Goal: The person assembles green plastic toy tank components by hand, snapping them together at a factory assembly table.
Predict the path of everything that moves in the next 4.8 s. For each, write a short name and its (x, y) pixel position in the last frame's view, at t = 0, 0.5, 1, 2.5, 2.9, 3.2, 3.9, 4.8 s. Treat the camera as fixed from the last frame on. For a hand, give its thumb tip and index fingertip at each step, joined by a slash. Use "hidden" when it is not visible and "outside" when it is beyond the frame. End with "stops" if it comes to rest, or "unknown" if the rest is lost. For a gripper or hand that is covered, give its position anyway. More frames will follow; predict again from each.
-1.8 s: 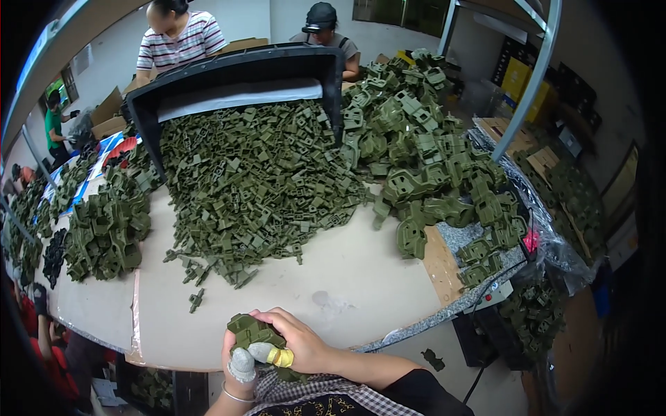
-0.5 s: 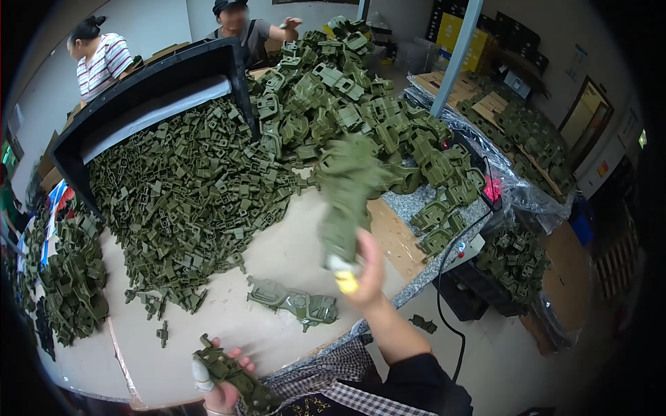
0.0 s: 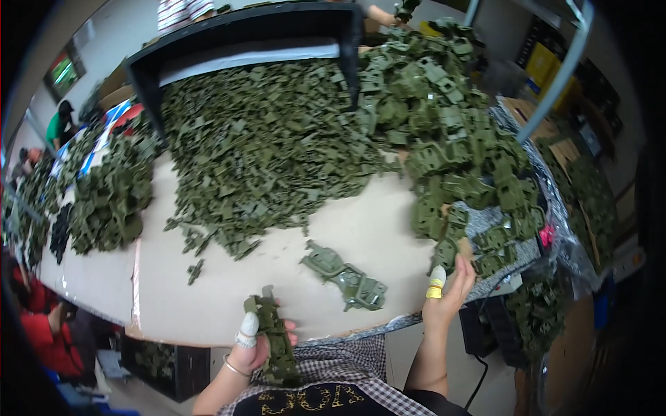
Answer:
green plastic toy chassis: (273, 335) (242, 331) (249, 324) (292, 344) (271, 298) (220, 299) (276, 305) (241, 299)
green plastic toy body shell: (450, 239) (423, 214) stops
small green plastic axle piece: hidden hidden (301, 262) hidden (280, 270) (216, 272) (304, 274) (244, 274)
left hand: (246, 312)/(277, 303) (209, 303)/(248, 295) (218, 297)/(262, 298) (293, 361)/(293, 354) (262, 330)/(259, 299) (202, 315)/(235, 308) (263, 347)/(239, 305) (210, 322)/(242, 296)
right hand: (438, 275)/(459, 256) (327, 245)/(334, 224) (311, 272)/(306, 262) (295, 338)/(286, 331) (295, 287)/(291, 280) (271, 252)/(265, 238) (264, 340)/(254, 323) (279, 331)/(271, 319)

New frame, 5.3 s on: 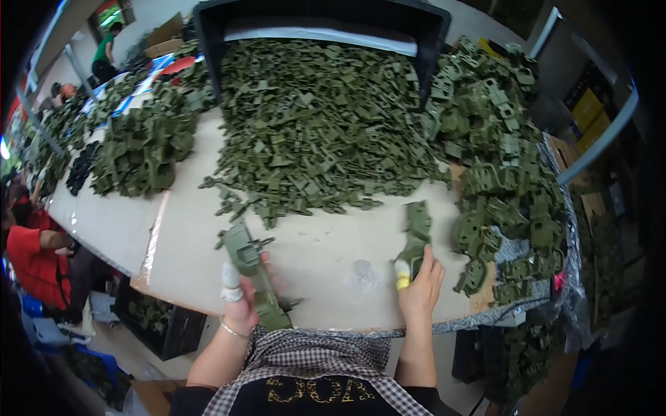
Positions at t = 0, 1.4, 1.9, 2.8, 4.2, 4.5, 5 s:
green plastic toy chassis: (256, 276) (287, 265) (285, 266) (270, 269) (304, 292) stops
green plastic toy body shell: (414, 239) (276, 277) (271, 271) (280, 277) (291, 306) stops
left hand: (222, 266)/(264, 257) (272, 278)/(287, 253) (287, 280)/(285, 261) (294, 281)/(292, 258) (309, 298)/(313, 280) stops
right hand: (407, 275)/(435, 249) (303, 321)/(320, 269) (301, 319)/(317, 270) (301, 309)/(310, 260) (328, 307)/(321, 270) (325, 304)/(324, 266) (331, 307)/(330, 268)

